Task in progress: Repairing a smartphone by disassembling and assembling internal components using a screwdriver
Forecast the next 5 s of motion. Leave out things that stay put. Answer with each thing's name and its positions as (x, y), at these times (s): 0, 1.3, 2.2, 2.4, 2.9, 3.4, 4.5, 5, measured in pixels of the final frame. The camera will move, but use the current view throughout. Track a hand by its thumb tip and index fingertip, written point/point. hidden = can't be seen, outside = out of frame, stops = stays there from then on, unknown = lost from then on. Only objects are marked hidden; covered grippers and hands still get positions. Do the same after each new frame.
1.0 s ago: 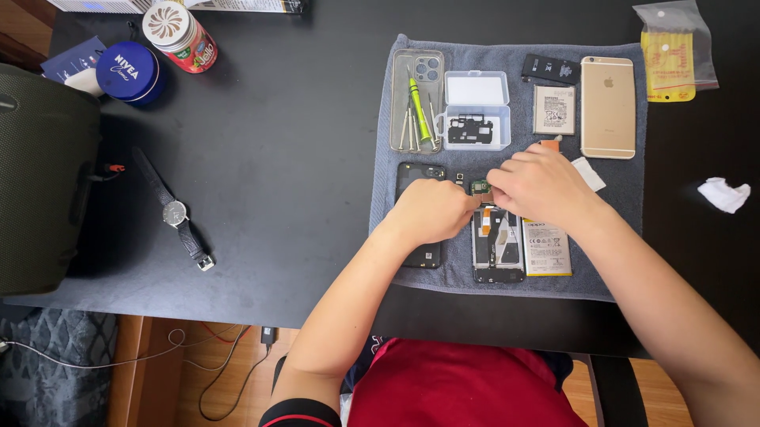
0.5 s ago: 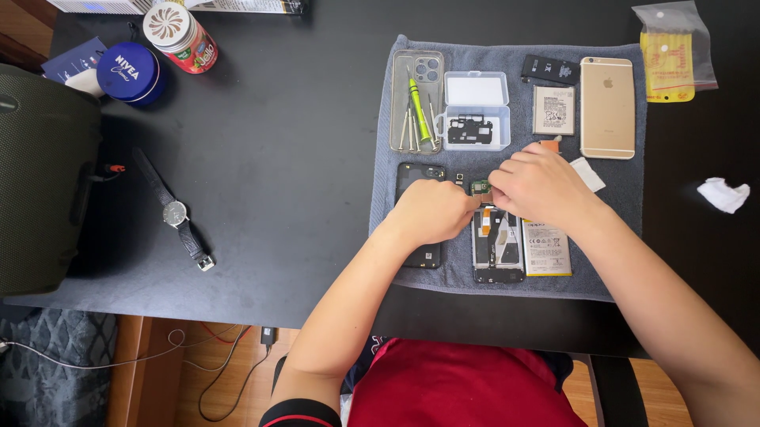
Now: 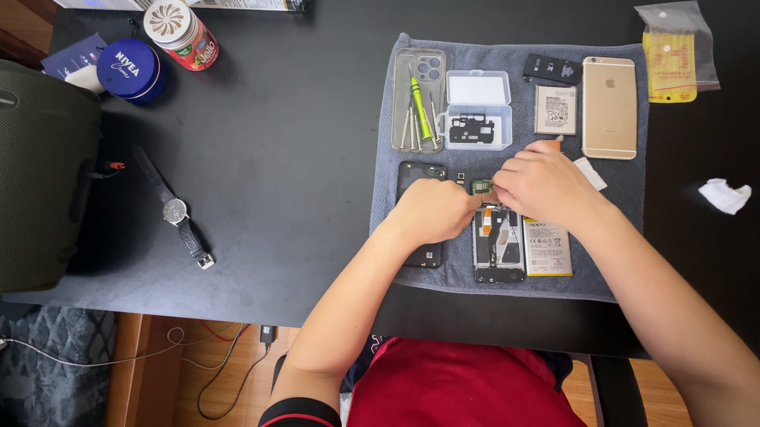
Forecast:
left hand: (469, 212)/(466, 214) (469, 213)/(466, 213) (470, 212)/(469, 213) (470, 212)/(468, 213) (467, 212)/(465, 213) (467, 213)/(466, 213) (466, 206)/(458, 202) (472, 217)/(467, 195)
right hand: (498, 187)/(508, 188) (496, 189)/(511, 191) (499, 186)/(515, 191) (499, 181)/(512, 188) (474, 165)/(481, 167) (480, 168)/(479, 171) (509, 210)/(508, 190) (509, 209)/(512, 196)

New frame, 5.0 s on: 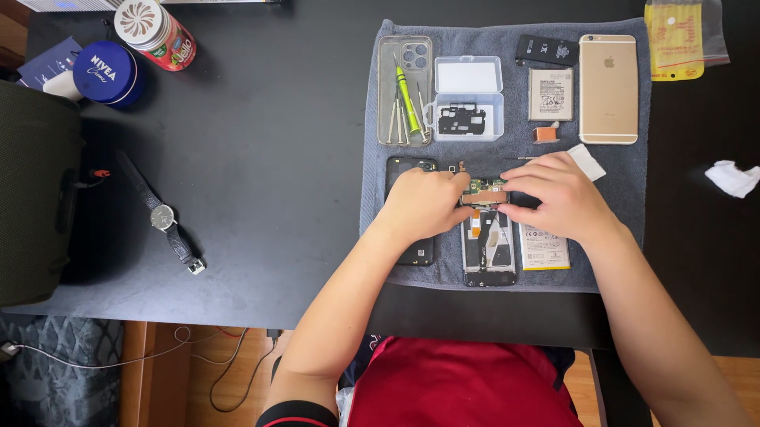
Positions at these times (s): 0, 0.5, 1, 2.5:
left hand: (465, 212)/(459, 189) (463, 210)/(455, 196) (462, 205)/(455, 195) (470, 196)/(456, 199)

